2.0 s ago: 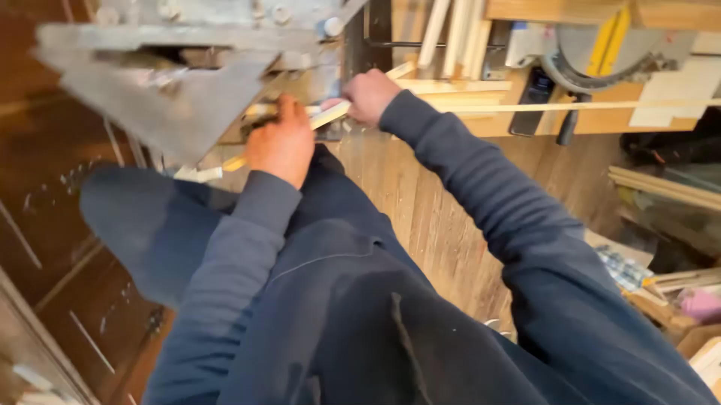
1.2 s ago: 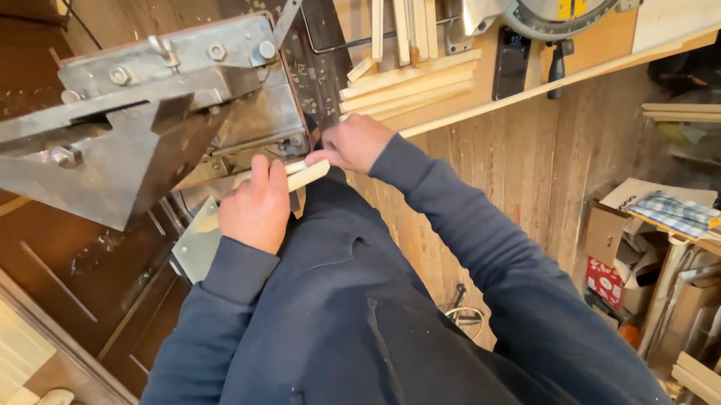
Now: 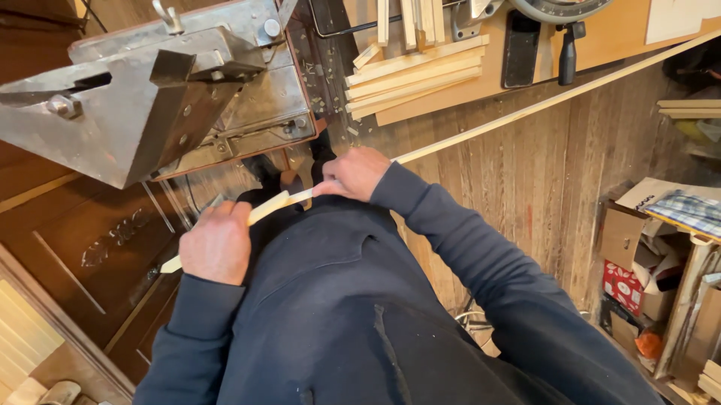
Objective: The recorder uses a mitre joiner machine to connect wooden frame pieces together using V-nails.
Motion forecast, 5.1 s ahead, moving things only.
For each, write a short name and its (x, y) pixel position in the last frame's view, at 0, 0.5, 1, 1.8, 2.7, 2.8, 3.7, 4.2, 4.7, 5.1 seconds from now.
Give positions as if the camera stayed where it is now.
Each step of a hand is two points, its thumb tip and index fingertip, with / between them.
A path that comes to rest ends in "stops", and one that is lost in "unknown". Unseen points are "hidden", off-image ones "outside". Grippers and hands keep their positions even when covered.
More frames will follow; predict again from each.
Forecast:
long thin wooden moulding strip: (490, 125) (402, 155) (267, 160) (228, 128) (221, 134) (215, 136) (203, 135) (165, 145) (160, 151) (132, 164)
short mitred wooden piece: (225, 232) (136, 249) (22, 234) (49, 180) (70, 227) (71, 227) (27, 164) (20, 156) (78, 225) (75, 209)
left hand: (240, 218)/(242, 222) (147, 235)/(155, 230) (26, 219)/(36, 212) (50, 171)/(60, 162) (56, 227)/(85, 223) (59, 232)/(82, 224) (76, 169)/(73, 164) (71, 164)/(63, 157) (47, 205)/(52, 185) (53, 186)/(32, 168)
right hand: (314, 195)/(337, 182) (305, 197)/(322, 182) (254, 173)/(269, 159) (235, 137)/(256, 130) (196, 139)/(192, 113) (190, 141)/(183, 115) (205, 140)/(211, 123) (134, 167)/(124, 147) (144, 169)/(117, 148) (124, 173)/(95, 160)

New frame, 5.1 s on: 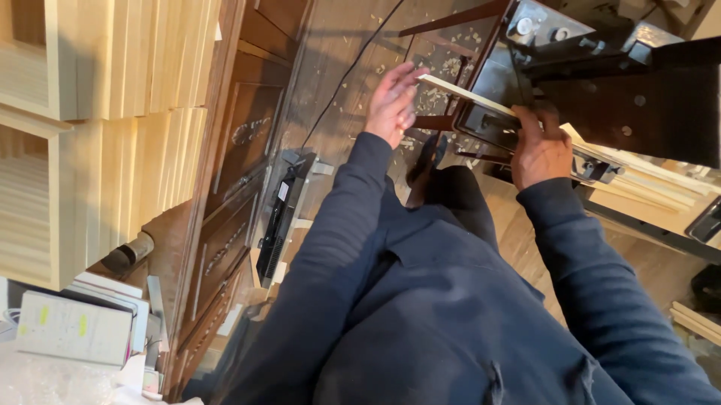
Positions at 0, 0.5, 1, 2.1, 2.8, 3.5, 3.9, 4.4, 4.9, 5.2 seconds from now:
long thin wooden moulding strip: (575, 142) (570, 141) (570, 139) (578, 144) (583, 142) (577, 142) (577, 142) (540, 128) stops
short mitred wooden piece: (401, 121) (419, 108) (421, 105) (418, 170) (469, 220) (511, 88) (475, 90) (499, 107) stops
left hand: (410, 90)/(411, 65) (426, 85)/(425, 72) (427, 80)/(426, 73) (418, 169)/(432, 159) (472, 237)/(481, 226) (502, 85)/(503, 80) (500, 100)/(492, 102) (503, 104)/(500, 101) stops
right hand: (523, 134)/(517, 109) (519, 133)/(514, 108) (520, 136)/(517, 105) (521, 143)/(518, 108) (516, 142)/(517, 107) (511, 143)/(516, 109) (515, 143)/(519, 107) (531, 186)/(528, 178) (534, 189)/(528, 183) (526, 188)/(521, 184)

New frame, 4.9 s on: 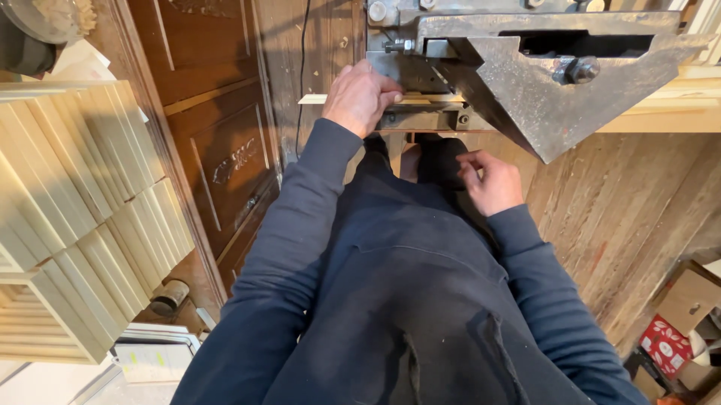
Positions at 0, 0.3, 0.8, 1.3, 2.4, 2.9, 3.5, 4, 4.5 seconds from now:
long thin wooden moulding strip: (453, 100) (450, 98) (450, 98) (453, 104) (435, 115) (437, 114) (442, 111) (450, 110) (460, 107)
short mitred wooden piece: (400, 96) (398, 95) (398, 94) (361, 87) (321, 109) (324, 108) (320, 111) (310, 109) (339, 104)
left hand: (395, 96)/(397, 90) (395, 96)/(397, 89) (396, 95)/(397, 90) (393, 91)/(393, 88) (313, 105)/(306, 90) (313, 99)/(307, 89) (311, 96)/(307, 88) (308, 97)/(301, 84) (392, 97)/(394, 88)
right hand: (468, 164)/(463, 158) (463, 164)/(459, 158) (446, 169)/(445, 162) (387, 136)/(411, 84) (399, 140)/(416, 93) (398, 140)/(413, 92) (401, 141)/(419, 90) (403, 142)/(421, 90) (405, 139)/(429, 84)

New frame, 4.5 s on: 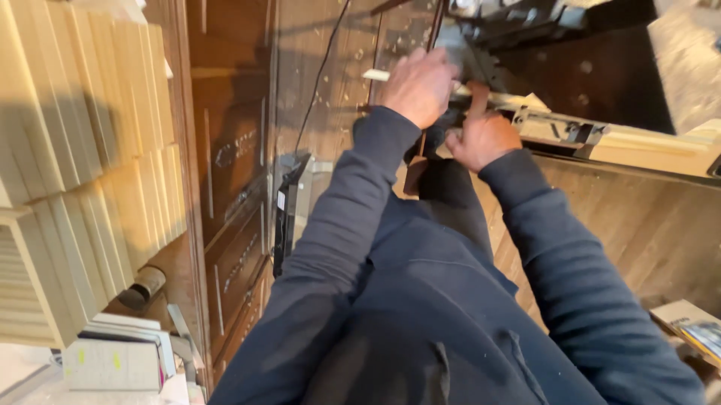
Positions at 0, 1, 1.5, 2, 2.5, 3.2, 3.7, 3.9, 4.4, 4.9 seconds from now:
long thin wooden moulding strip: (513, 100) (510, 93) (510, 94) (508, 97) (510, 97) (499, 96) (502, 100) (499, 98) (493, 98) (492, 96)
short mitred wooden piece: (391, 88) (457, 83) (460, 84) (458, 87) (459, 86) (462, 86) (471, 89) (476, 89) stops
left hand: (452, 82)/(454, 75) (457, 83)/(452, 79) (456, 86)/(451, 80) (454, 87)/(450, 82) (454, 86)/(450, 81) (467, 85)/(461, 81) (478, 89)/(472, 85) (479, 90)/(474, 84) stops
right hand: (449, 130)/(480, 80) (547, 162)/(546, 161) (581, 155)/(582, 151) (621, 114)/(614, 120) (620, 118)/(615, 111) (628, 110)/(617, 118) (609, 112)/(599, 113) (606, 107)/(593, 119) (595, 129)/(586, 138) (619, 132)/(625, 125)

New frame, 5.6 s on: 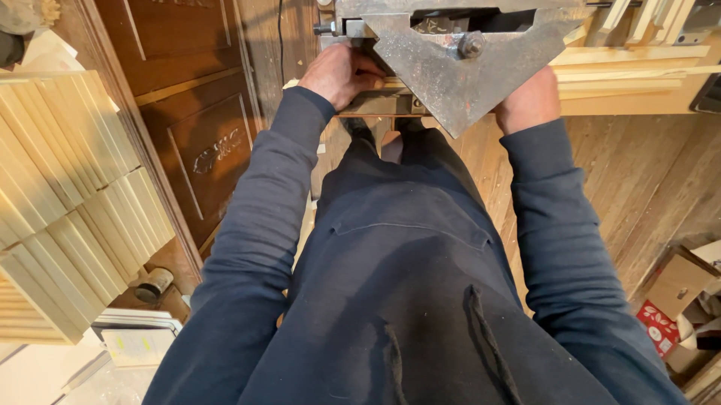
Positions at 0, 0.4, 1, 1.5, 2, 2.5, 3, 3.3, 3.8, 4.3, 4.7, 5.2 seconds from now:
long thin wooden moulding strip: (399, 84) (398, 85) (397, 83) (398, 84) (394, 84) (389, 81) (540, 81) (386, 82) (403, 90) (393, 84) (561, 58) (561, 60)
left hand: (378, 83)/(378, 75) (377, 81)/(377, 73) (377, 82)/(378, 72) (377, 81)/(379, 72) (377, 81)/(377, 71) (377, 79)/(380, 70) (376, 79)/(378, 58) (377, 85)/(375, 74) (377, 81)/(376, 70) (376, 78)/(374, 67) stops
right hand: (487, 87)/(486, 65) (475, 82)/(481, 64) (470, 95)/(472, 77) (467, 97)/(470, 71) (468, 96)/(468, 76) (467, 96)/(469, 77) (461, 85)/(467, 66) (456, 92)/(475, 61) (475, 98)/(480, 76) (462, 88)/(477, 60) (464, 88)/(470, 66) (476, 84)/(473, 70)

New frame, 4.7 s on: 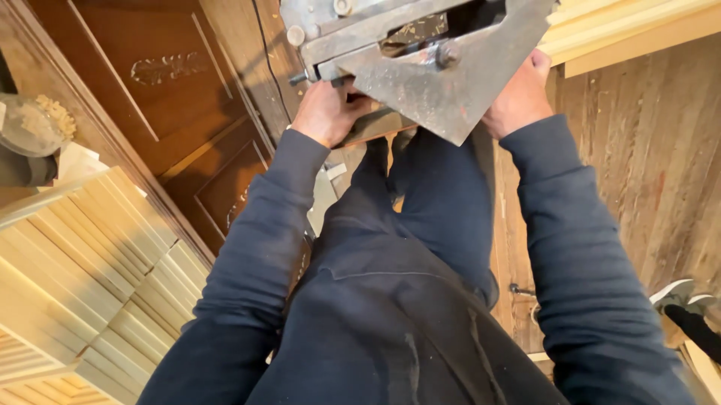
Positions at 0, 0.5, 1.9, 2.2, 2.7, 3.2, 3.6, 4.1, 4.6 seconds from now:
long thin wooden moulding strip: (563, 36) (564, 38) (577, 42) (574, 45) (576, 49) (575, 48) (570, 50) (388, 107) (391, 109)
right hand: (466, 93)/(466, 69) (478, 85)/(470, 72) (476, 87)/(480, 58) (471, 87)/(481, 64) (469, 88)/(484, 70) (469, 88)/(484, 66) (478, 92)/(477, 67) stops

